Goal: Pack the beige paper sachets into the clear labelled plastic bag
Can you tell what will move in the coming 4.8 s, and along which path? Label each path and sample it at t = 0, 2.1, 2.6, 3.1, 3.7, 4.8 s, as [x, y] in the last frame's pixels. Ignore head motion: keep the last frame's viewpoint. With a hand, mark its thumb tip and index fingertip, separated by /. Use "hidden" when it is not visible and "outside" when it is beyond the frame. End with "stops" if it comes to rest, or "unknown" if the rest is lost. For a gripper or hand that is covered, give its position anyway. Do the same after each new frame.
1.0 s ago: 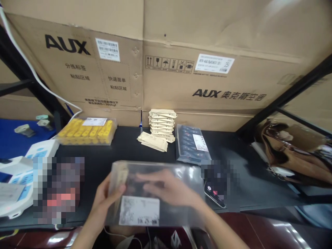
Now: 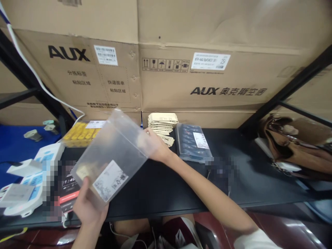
clear labelled plastic bag: [112, 158] [182, 205] [187, 215] [154, 193] [139, 177] [141, 173]
beige paper sachet: [89, 181] [149, 185] [147, 192] [116, 187] [105, 186] [107, 184]
beige paper sachet: hidden [221, 206] [162, 191] [140, 179] [114, 176] [115, 173]
beige paper sachet: hidden [154, 145] [154, 145] [154, 145] [154, 145] [199, 153]
left hand: [89, 171]/[95, 164] [157, 178]/[152, 175] [155, 192]/[145, 175] [133, 185]/[121, 177] [120, 179]/[113, 171] [123, 180]/[116, 166]
right hand: [143, 148]/[139, 139] [215, 226]/[202, 196] [152, 214]/[162, 204] [143, 175]/[148, 176] [146, 166]/[142, 168] [216, 162]/[223, 145]

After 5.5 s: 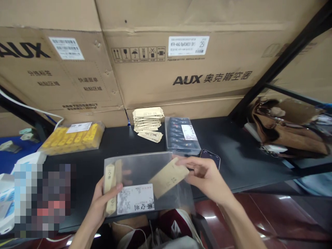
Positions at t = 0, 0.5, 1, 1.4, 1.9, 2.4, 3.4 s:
clear labelled plastic bag: [145, 185] [146, 196] [142, 196] [146, 193] [107, 160] [117, 167] [153, 199]
beige paper sachet: [110, 188] [110, 193] [104, 196] [107, 195] [77, 187] [81, 188] [113, 192]
beige paper sachet: [119, 174] [121, 179] [115, 182] hidden hidden hidden hidden
beige paper sachet: [169, 177] [143, 185] [126, 180] [118, 183] [85, 177] [91, 179] [123, 185]
beige paper sachet: hidden hidden hidden hidden hidden [148, 147] [163, 188]
left hand: [123, 181]/[121, 172] [125, 186]/[116, 179] [116, 191]/[112, 183] [119, 191]/[113, 182] [93, 171]/[89, 164] [97, 178]/[93, 165] [128, 189]/[119, 180]
right hand: [180, 176]/[177, 164] [167, 211]/[158, 190] [132, 186]/[132, 186] [114, 190]/[125, 186] [153, 145]/[149, 137] [155, 167]/[151, 162] [159, 210]/[161, 196]

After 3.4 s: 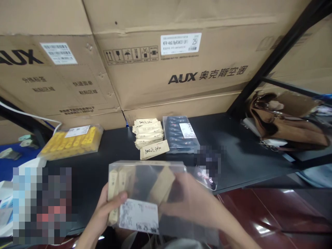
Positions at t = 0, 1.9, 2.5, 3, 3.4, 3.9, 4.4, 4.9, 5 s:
clear labelled plastic bag: [153, 199] [156, 199] [105, 161] [127, 165] [118, 163] [118, 165] [132, 177] [137, 195] [137, 196]
beige paper sachet: [113, 194] [115, 197] [81, 196] [87, 196] [83, 198] [83, 198] [92, 196] [97, 197] [96, 198]
beige paper sachet: [123, 187] [126, 191] [108, 189] [94, 187] [90, 188] [91, 189] [101, 189] [106, 192] [105, 193]
beige paper sachet: [155, 149] [137, 189] [91, 176] [105, 174] [100, 175] [100, 177] [111, 183] [116, 189] [116, 190]
beige paper sachet: hidden hidden hidden hidden [155, 169] [163, 176] [190, 156] [142, 181] [144, 185]
left hand: [127, 190]/[119, 181] [133, 202]/[122, 184] [89, 183]/[89, 174] [102, 185]/[97, 175] [97, 183]/[91, 174] [99, 183]/[93, 174] [110, 190]/[105, 176] [118, 200]/[115, 184] [117, 200]/[114, 181]
right hand: [158, 210]/[160, 196] [136, 197]/[133, 194] [152, 147]/[144, 143] unknown

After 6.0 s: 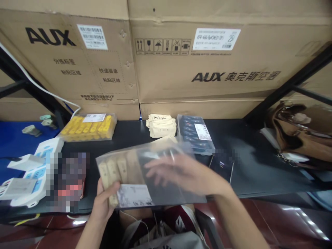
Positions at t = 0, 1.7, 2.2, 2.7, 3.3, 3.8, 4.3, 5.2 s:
clear labelled plastic bag: [146, 176] [134, 164] [137, 165] [140, 173] [132, 160] [116, 151] [122, 153] [133, 160]
beige paper sachet: [106, 182] [97, 182] [101, 181] [107, 181] [99, 180] [96, 178] [94, 177] [98, 180]
beige paper sachet: [115, 177] [104, 176] [107, 174] [114, 175] [106, 172] hidden hidden [105, 173]
beige paper sachet: [123, 174] [111, 170] [114, 170] [122, 172] [112, 166] hidden hidden [111, 167]
beige paper sachet: [163, 143] [121, 163] [125, 163] [133, 168] [123, 159] [107, 160] [115, 157] [121, 160]
beige paper sachet: hidden [162, 152] [200, 149] [161, 165] hidden hidden hidden hidden
beige paper sachet: hidden hidden hidden hidden hidden [157, 139] [157, 148] [192, 146]
left hand: [119, 179]/[113, 170] [110, 176]/[106, 164] [114, 176]/[109, 164] [120, 178]/[113, 167] [110, 171]/[108, 165] [98, 169]/[100, 162] [103, 169]/[102, 160] [111, 171]/[107, 162]
right hand: [156, 173]/[147, 172] [158, 156]/[155, 147] [212, 157]/[228, 133] [173, 168]/[172, 157] [186, 142]/[182, 143] [158, 145]/[152, 135] [148, 168]/[145, 165] [181, 155]/[189, 133]

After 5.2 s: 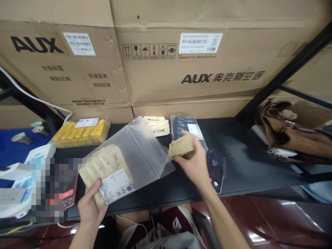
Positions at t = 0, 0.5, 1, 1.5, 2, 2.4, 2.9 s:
clear labelled plastic bag: [126, 163] [140, 183] [142, 183] [143, 183] [116, 157] [122, 161] [123, 161]
beige paper sachet: [90, 185] [101, 187] [104, 185] [105, 186] [88, 182] [89, 185] [89, 185]
beige paper sachet: [97, 178] [110, 182] [113, 179] [115, 180] [94, 174] [95, 177] [96, 177]
beige paper sachet: [104, 172] [119, 179] [122, 176] [124, 177] [100, 167] [102, 171] [102, 171]
beige paper sachet: [113, 164] [129, 177] [132, 175] [134, 175] [109, 158] [110, 164] [110, 164]
beige paper sachet: [182, 146] [171, 180] [155, 178] [141, 174] [119, 157] [120, 160] [121, 161]
left hand: [103, 176]/[100, 167] [115, 185]/[108, 175] [118, 185]/[112, 175] [120, 184]/[114, 174] [96, 174]/[98, 167] [103, 177]/[100, 168] [102, 176]/[100, 168]
right hand: [172, 156]/[179, 133] [168, 202]/[161, 175] [150, 195]/[149, 191] [145, 181]/[147, 187] [215, 183]/[217, 178] [210, 188]/[213, 182] [198, 181]/[214, 172]

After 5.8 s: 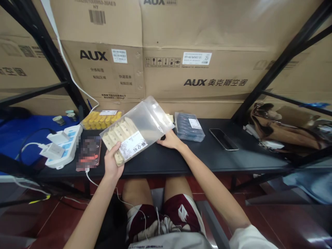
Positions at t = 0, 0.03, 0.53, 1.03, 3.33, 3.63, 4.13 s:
clear labelled plastic bag: [136, 131] [136, 131] [145, 137] [148, 146] [153, 149] [144, 136] [128, 126]
beige paper sachet: [111, 149] [111, 149] [117, 148] [121, 149] [123, 150] [116, 148] hidden
beige paper sachet: [116, 142] [116, 142] [124, 142] [127, 143] [130, 144] [122, 142] hidden
beige paper sachet: [122, 138] [122, 138] [130, 139] [135, 142] [138, 143] [129, 139] hidden
beige paper sachet: [128, 133] [128, 133] [138, 136] [143, 140] [146, 142] [136, 136] hidden
beige paper sachet: hidden hidden [187, 118] [155, 142] [156, 145] [145, 133] hidden
beige paper sachet: hidden hidden hidden hidden [164, 151] [154, 139] hidden
left hand: [121, 141]/[120, 136] [121, 142]/[120, 136] [129, 143]/[124, 137] [132, 147]/[129, 141] [134, 149]/[132, 142] [126, 144]/[124, 138] [114, 141]/[116, 133]
right hand: [157, 140]/[155, 129] [157, 139]/[155, 128] [198, 124]/[201, 108] [157, 139]/[156, 136] [160, 156]/[163, 155] [176, 115]/[170, 122] [153, 135]/[153, 133]

